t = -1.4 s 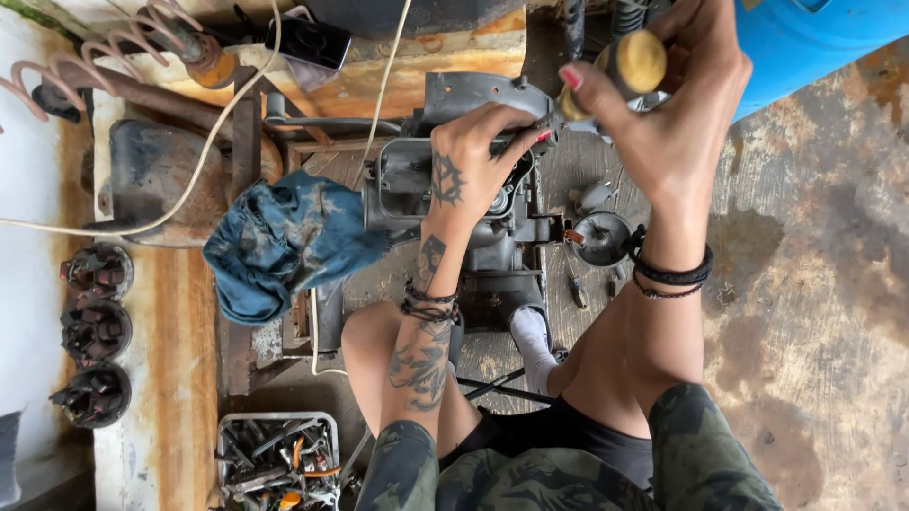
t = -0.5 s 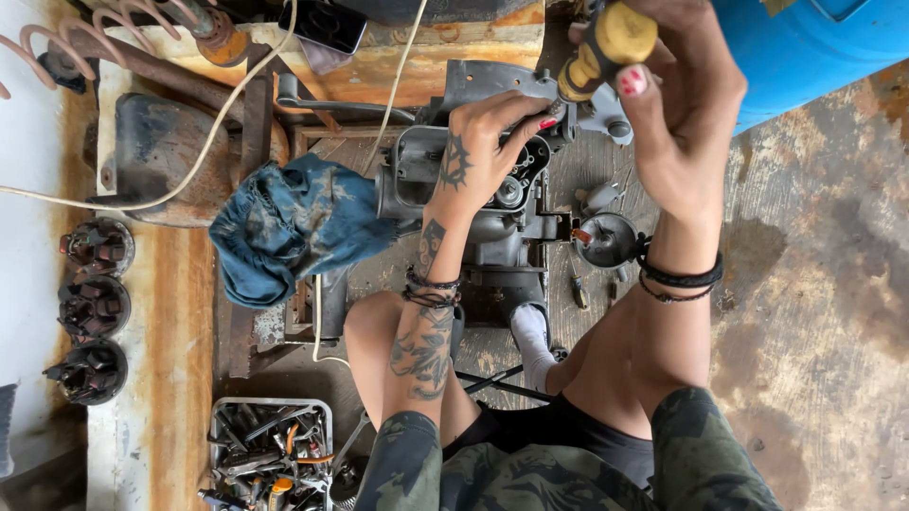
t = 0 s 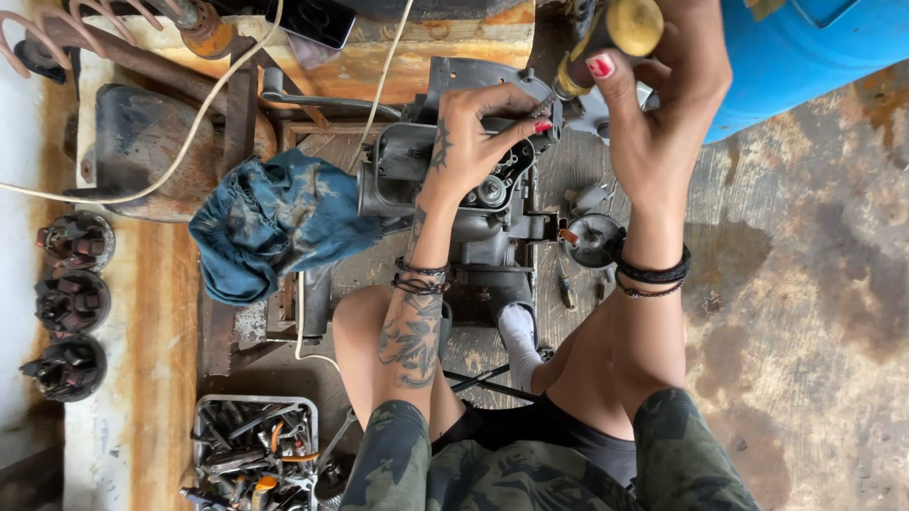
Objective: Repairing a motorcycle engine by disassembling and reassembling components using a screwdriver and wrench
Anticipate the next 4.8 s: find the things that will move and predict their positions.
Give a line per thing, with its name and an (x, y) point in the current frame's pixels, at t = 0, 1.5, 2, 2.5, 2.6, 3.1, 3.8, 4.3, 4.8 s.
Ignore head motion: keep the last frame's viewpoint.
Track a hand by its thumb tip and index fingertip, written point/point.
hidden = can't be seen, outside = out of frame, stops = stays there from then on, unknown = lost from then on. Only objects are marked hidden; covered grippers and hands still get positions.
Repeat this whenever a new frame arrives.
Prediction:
yellow and black screwdriver: (591, 60) (586, 77) (582, 72) (611, 72) (608, 60) (576, 62) (589, 72) (592, 60) (594, 77)
left hand: (551, 124)/(542, 115) (534, 122)/(539, 111) (537, 120)/(535, 110) (558, 119)/(545, 101) (552, 115)/(540, 106) (537, 114)/(537, 101) (545, 122)/(520, 122) (537, 117)/(530, 115) (550, 118)/(544, 106)
right hand: (603, 59)/(638, 13) (593, 79)/(600, 25) (607, 87)/(603, 16) (581, 42)/(657, 47) (583, 55)/(641, 19) (584, 54)/(595, 6) (632, 65)/(599, 0) (619, 42)/outside (637, 57)/outside

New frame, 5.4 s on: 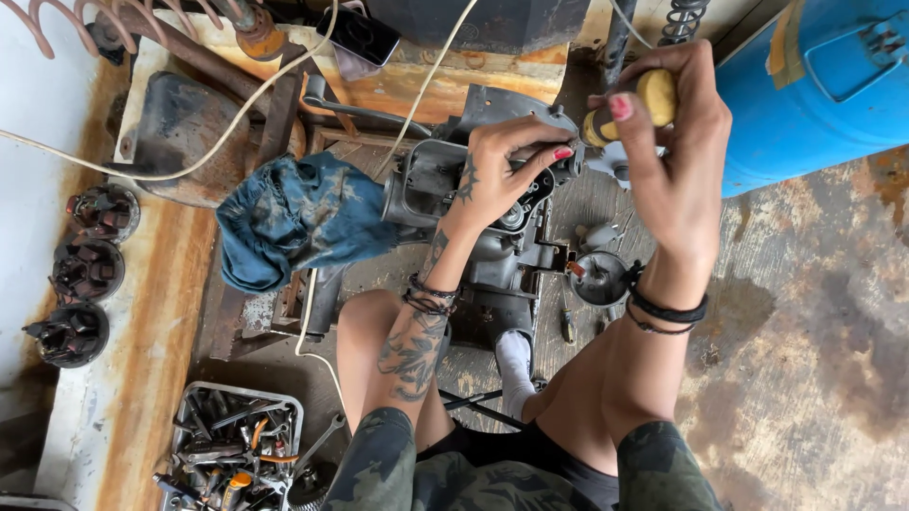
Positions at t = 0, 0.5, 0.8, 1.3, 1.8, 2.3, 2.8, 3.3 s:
yellow and black screwdriver: (614, 116) (611, 107) (602, 117) (591, 120) (609, 132) (604, 105) (599, 107) (593, 97)
left hand: (569, 151)/(572, 140) (563, 154)/(567, 142) (556, 152)/(568, 143) (562, 159)/(555, 146) (565, 159)/(570, 146) (570, 157)/(554, 148) (561, 151)/(559, 142) (568, 154)/(564, 138)
right hand: (625, 90)/(632, 80) (615, 99)/(653, 67) (609, 121)/(613, 57) (597, 111)/(600, 64) (605, 81)/(647, 98) (609, 103)/(627, 45) (603, 102)/(637, 63) (612, 99)/(647, 64)

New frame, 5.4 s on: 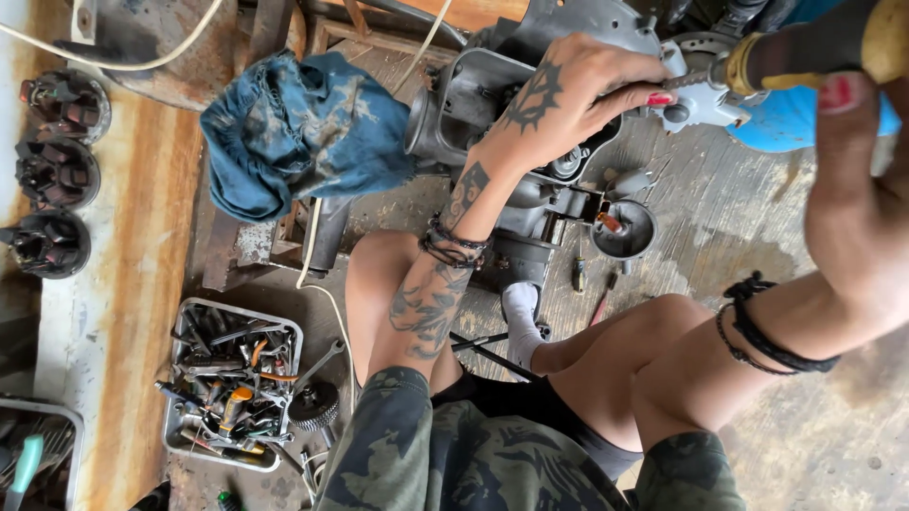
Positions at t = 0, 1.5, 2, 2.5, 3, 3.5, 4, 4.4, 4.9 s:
yellow and black screwdriver: (767, 62) (806, 70) (780, 66) (772, 68) (779, 35) (762, 49) (774, 56) (783, 35) (743, 54)
left hand: (669, 93)/(664, 95) (611, 109)/(617, 76) (614, 107)/(610, 89) (617, 106)/(607, 95) (661, 105)/(658, 71) (677, 88)/(664, 80) (664, 91)/(655, 75) (657, 86)/(652, 76) (662, 91)/(649, 81)
right hand: (838, 91)/(873, 13) (862, 54)/outside (822, 39)/(876, 5) (815, 70)/outside outside (831, 20)/outside outside/(873, 1) (827, 16)/outside (849, 50)/outside

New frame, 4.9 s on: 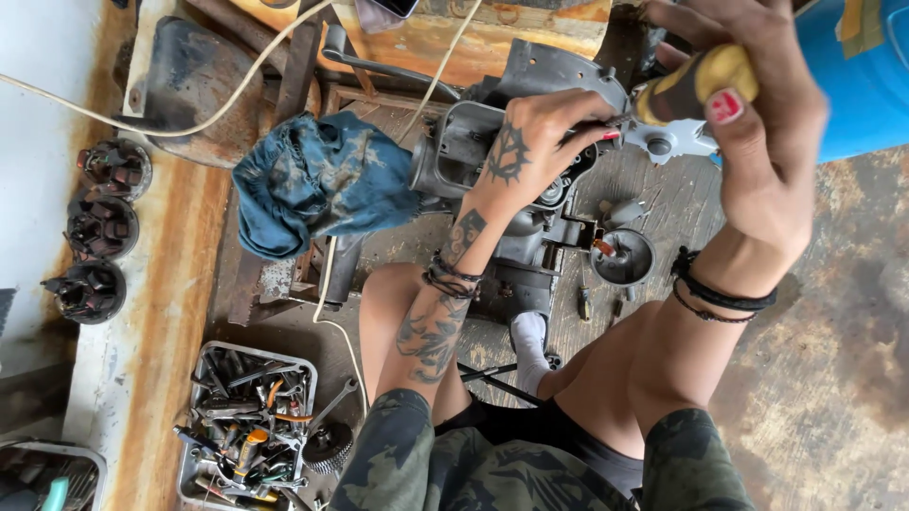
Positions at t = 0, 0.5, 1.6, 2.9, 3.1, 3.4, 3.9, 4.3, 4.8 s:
yellow and black screwdriver: (670, 97) (704, 86) (676, 73) (689, 58) (680, 63) (672, 62) (697, 65) stops
left hand: (620, 129)/(608, 122) (629, 128)/(612, 113) (640, 127)/(633, 103) (624, 122)/(604, 114) (620, 122)/(608, 116) (619, 122)/(611, 114) stops
right hand: (723, 91)/(693, 16) (771, 31)/outside (710, 49)/outside (766, 60)/outside (689, 62)/(739, 7) (751, 44)/(736, 21) (748, 77)/(780, 26) (743, 77)/(767, 28) (751, 78)/(742, 13)

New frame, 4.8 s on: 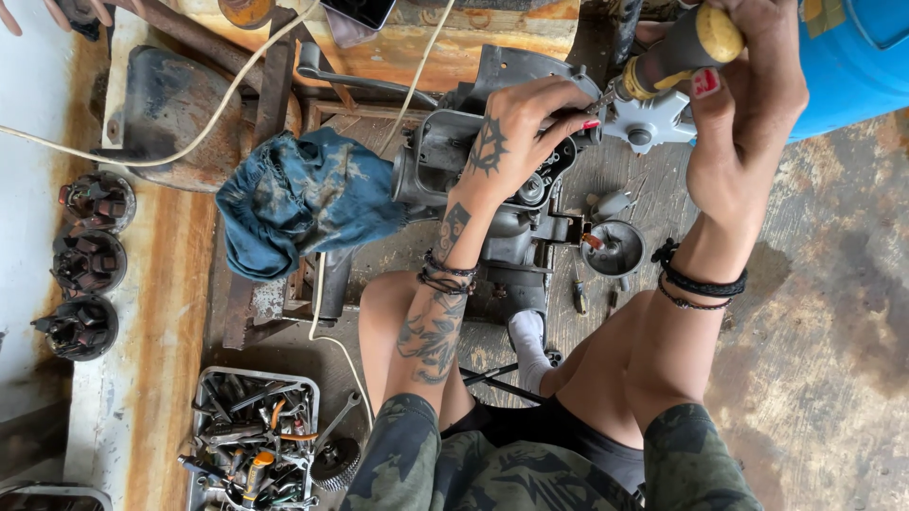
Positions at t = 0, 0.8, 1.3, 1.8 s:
yellow and black screwdriver: (659, 64) (661, 65) (657, 84) (654, 59)
right hand: (709, 74)/(695, 10) (688, 44)/outside (674, 29)/(726, 53) (632, 41)/(714, 29)

